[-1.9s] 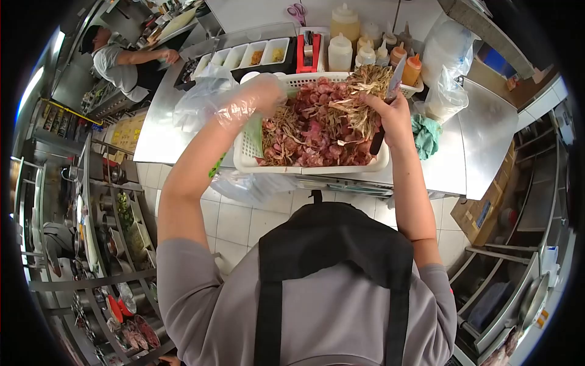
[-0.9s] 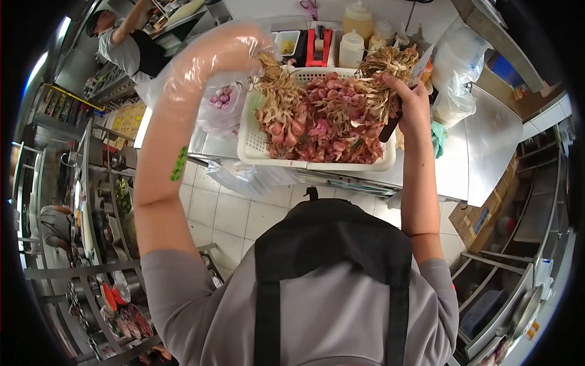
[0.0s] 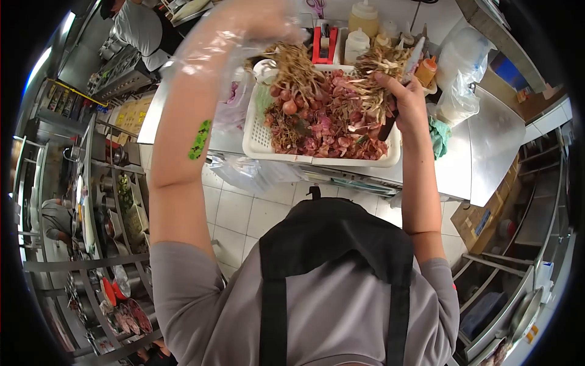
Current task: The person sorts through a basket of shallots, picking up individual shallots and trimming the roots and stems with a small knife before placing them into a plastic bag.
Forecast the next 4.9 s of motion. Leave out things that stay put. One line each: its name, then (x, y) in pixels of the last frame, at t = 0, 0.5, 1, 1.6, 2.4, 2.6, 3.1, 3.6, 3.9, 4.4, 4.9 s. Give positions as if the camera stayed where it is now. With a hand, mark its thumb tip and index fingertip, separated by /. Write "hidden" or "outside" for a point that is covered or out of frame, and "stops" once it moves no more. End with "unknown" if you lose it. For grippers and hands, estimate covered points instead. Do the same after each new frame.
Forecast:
small knife with dark handle: (406, 78) (387, 53) hidden hidden (296, 69) (319, 54) (361, 90) (386, 86) (382, 77) (375, 96) (373, 84)
large shallot bunch with dry stalks: (381, 78) (355, 70) (370, 62) (385, 55) (272, 85) (277, 78) stops
medium shallot bunch with dry stalks: (294, 78) (324, 92) (355, 85) (369, 78) hidden hidden hidden hidden hidden hidden hidden
small shallot bunch with dry stalks: (286, 137) (286, 137) (287, 137) (271, 79) (278, 128) (286, 136) hidden hidden hidden hidden hidden
cluster of red shallots with stems: hidden hidden hidden hidden hidden hidden hidden (339, 96) (346, 105) (348, 122) (340, 94)
loose shallot bunch with tangled stems: hidden hidden hidden hidden hidden hidden hidden hidden (312, 141) (312, 141) (306, 126)
left hand: (288, 41)/(270, 30) (345, 49)/(344, 40) (277, 132)/(289, 123) (278, 63)/(280, 51) (277, 116)/(282, 90) (285, 129)/(292, 111) (351, 113)/(340, 101) (345, 110)/(338, 105) (346, 83)/(341, 83) (354, 90)/(350, 91) (278, 119)/(287, 110)
right hand: (377, 78)/(382, 74) (352, 64)/(356, 60) (382, 56)/(381, 47) (399, 46)/(393, 42) (276, 80)/(281, 72) (305, 77)/(309, 60) (357, 108)/(361, 89) (372, 86)/(374, 82) (371, 84)/(371, 81) (361, 97)/(370, 85) (371, 93)/(374, 90)

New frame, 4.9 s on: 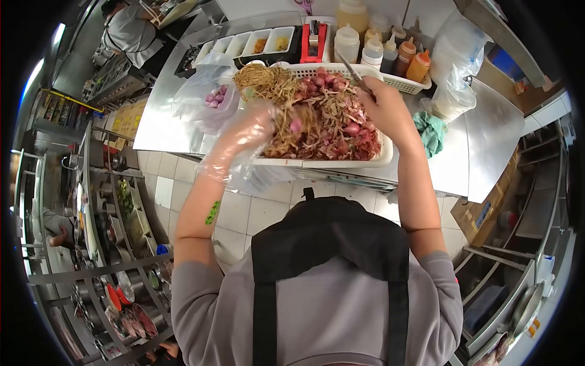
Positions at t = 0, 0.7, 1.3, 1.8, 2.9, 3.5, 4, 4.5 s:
small knife with dark handle: (362, 84) (373, 89) (350, 105) (326, 106) (324, 119) (321, 118) stops
loose shallot bunch with tangled stems: (294, 130) (318, 108) (316, 80) stops
single purple shallot: hidden hidden hidden (296, 137) (288, 116) (306, 122) stops
left hand: (267, 124)/(275, 114) (319, 71)/(314, 63) (292, 130)/(284, 130) (305, 144)/(296, 144) (292, 114)/(286, 107) (306, 120)/(305, 111) (301, 116)/(298, 107) (305, 120)/(302, 111)
right hand: (360, 94)/(363, 90) (368, 96)/(367, 92) (357, 114)/(355, 99) (329, 117)/(326, 104) (331, 127)/(329, 115) (323, 118)/(321, 102) (318, 127)/(315, 101) (313, 127)/(309, 109)

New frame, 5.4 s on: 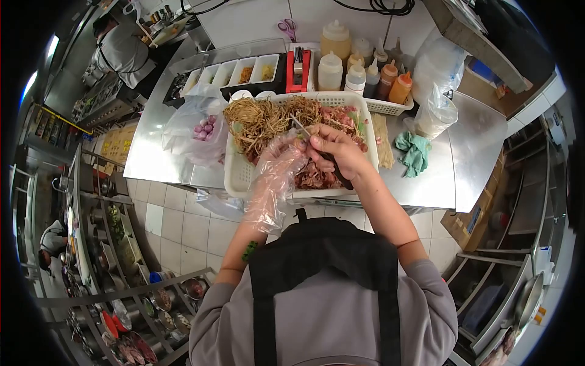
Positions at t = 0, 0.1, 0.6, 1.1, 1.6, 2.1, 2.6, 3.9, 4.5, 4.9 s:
small knife with dark handle: (318, 146) (319, 146) (314, 143) (306, 147) (300, 151) (300, 139) (295, 142) (308, 141) (302, 144) (302, 139)
single purple shallot: (301, 144) (301, 143) (299, 144) (291, 148) (286, 154) (291, 146) (287, 149) (286, 141) (292, 149) (291, 144)
left hand: (298, 149)/(298, 137) (296, 143)/(296, 133) (294, 146)/(292, 135) (291, 147)/(289, 133) (289, 153)/(290, 149) (296, 146)/(297, 138) (294, 146)/(293, 137) (287, 144)/(285, 132) (285, 146)/(285, 136) (293, 142)/(290, 133)
right hand: (312, 140)/(313, 143) (313, 138)/(314, 142) (311, 139)/(310, 140) (306, 159)/(302, 137) (300, 162)/(298, 148) (300, 148)/(307, 138) (298, 155)/(307, 146) (310, 151)/(306, 130) (306, 156)/(303, 141) (306, 149)/(305, 137)

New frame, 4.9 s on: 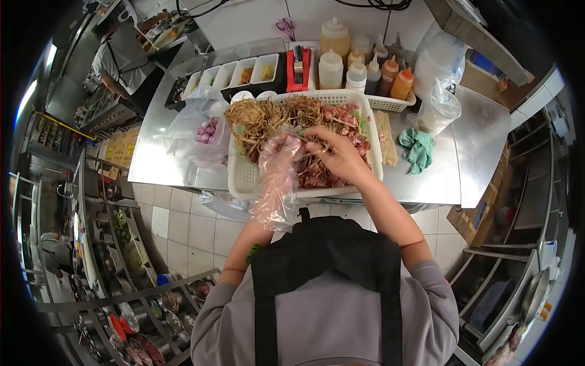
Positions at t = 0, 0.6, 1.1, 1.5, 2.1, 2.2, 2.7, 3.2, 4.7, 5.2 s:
single purple shallot: (293, 144) (300, 145) (296, 141) (289, 142) (296, 146) (297, 146) (298, 151) (294, 146) (280, 150) (227, 143)
left hand: (295, 142)/(291, 133) (289, 140)/(293, 135) (291, 145)/(290, 132) (291, 147)/(286, 133) (294, 151)/(291, 139) (295, 151)/(292, 139) (297, 154)/(292, 140) (292, 147)/(289, 137) (278, 151)/(279, 138) (237, 136)/(235, 126)
right hand: (308, 148)/(306, 136) (315, 150)/(309, 134) (318, 148)/(312, 133) (312, 161)/(304, 143) (314, 155)/(308, 139) (313, 154)/(307, 137) (314, 158)/(310, 142) (314, 156)/(308, 145) (331, 141)/(326, 122) (322, 147)/(323, 127)

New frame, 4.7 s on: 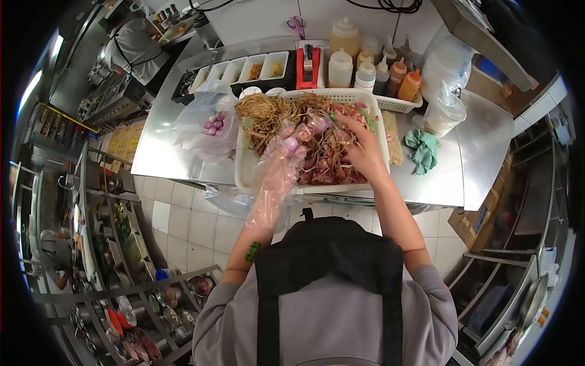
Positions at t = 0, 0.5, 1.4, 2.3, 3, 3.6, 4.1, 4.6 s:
small knife with dark handle: hidden hidden (347, 129) (281, 145) (328, 142) (318, 146) (313, 142) (309, 136)
single purple shallot: (291, 145) (238, 135) hidden hidden hidden hidden hidden hidden
single purple shallot: hidden hidden hidden (261, 152) (298, 142) (302, 146) (298, 145) (301, 140)
left hand: (289, 146)/(290, 133) (248, 129)/(246, 119) (281, 175)/(271, 169) (270, 150)/(257, 148) (301, 138)/(302, 130) (300, 140)/(302, 134) (300, 141)/(303, 133) (298, 137)/(297, 126)
right hand: (341, 138)/(336, 119) (332, 143)/(333, 124) (358, 142)/(353, 130) (295, 152)/(288, 134) (331, 151)/(332, 134) (320, 155)/(315, 136) (312, 150)/(311, 137) (315, 144)/(314, 139)

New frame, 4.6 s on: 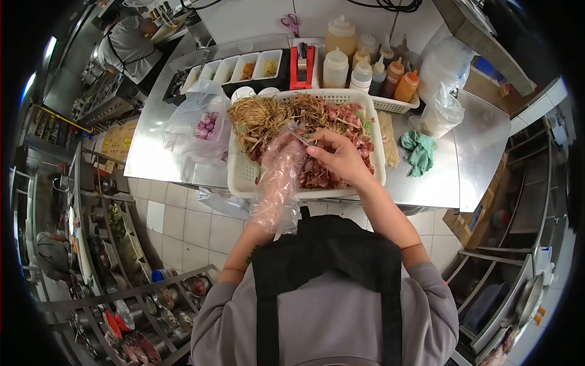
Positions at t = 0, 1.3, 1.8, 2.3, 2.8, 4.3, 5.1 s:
small knife with dark handle: (303, 141) (305, 147) (292, 145) (316, 133) (297, 148) (308, 148) (296, 156)
single purple shallot: (294, 145) (296, 155) (287, 151) (289, 144) (285, 149) (284, 142) (280, 144)
left hand: (291, 141)/(291, 129) (296, 152)/(298, 141) (294, 149)/(293, 136) (289, 147)/(288, 136) (285, 149)/(278, 141) (266, 141)/(290, 135) (266, 142)/(285, 140)
right hand: (310, 149)/(309, 144) (304, 156)/(308, 148) (300, 153)/(307, 148) (317, 142)/(320, 131) (303, 159)/(297, 141) (313, 156)/(306, 138) (308, 164)/(298, 150)

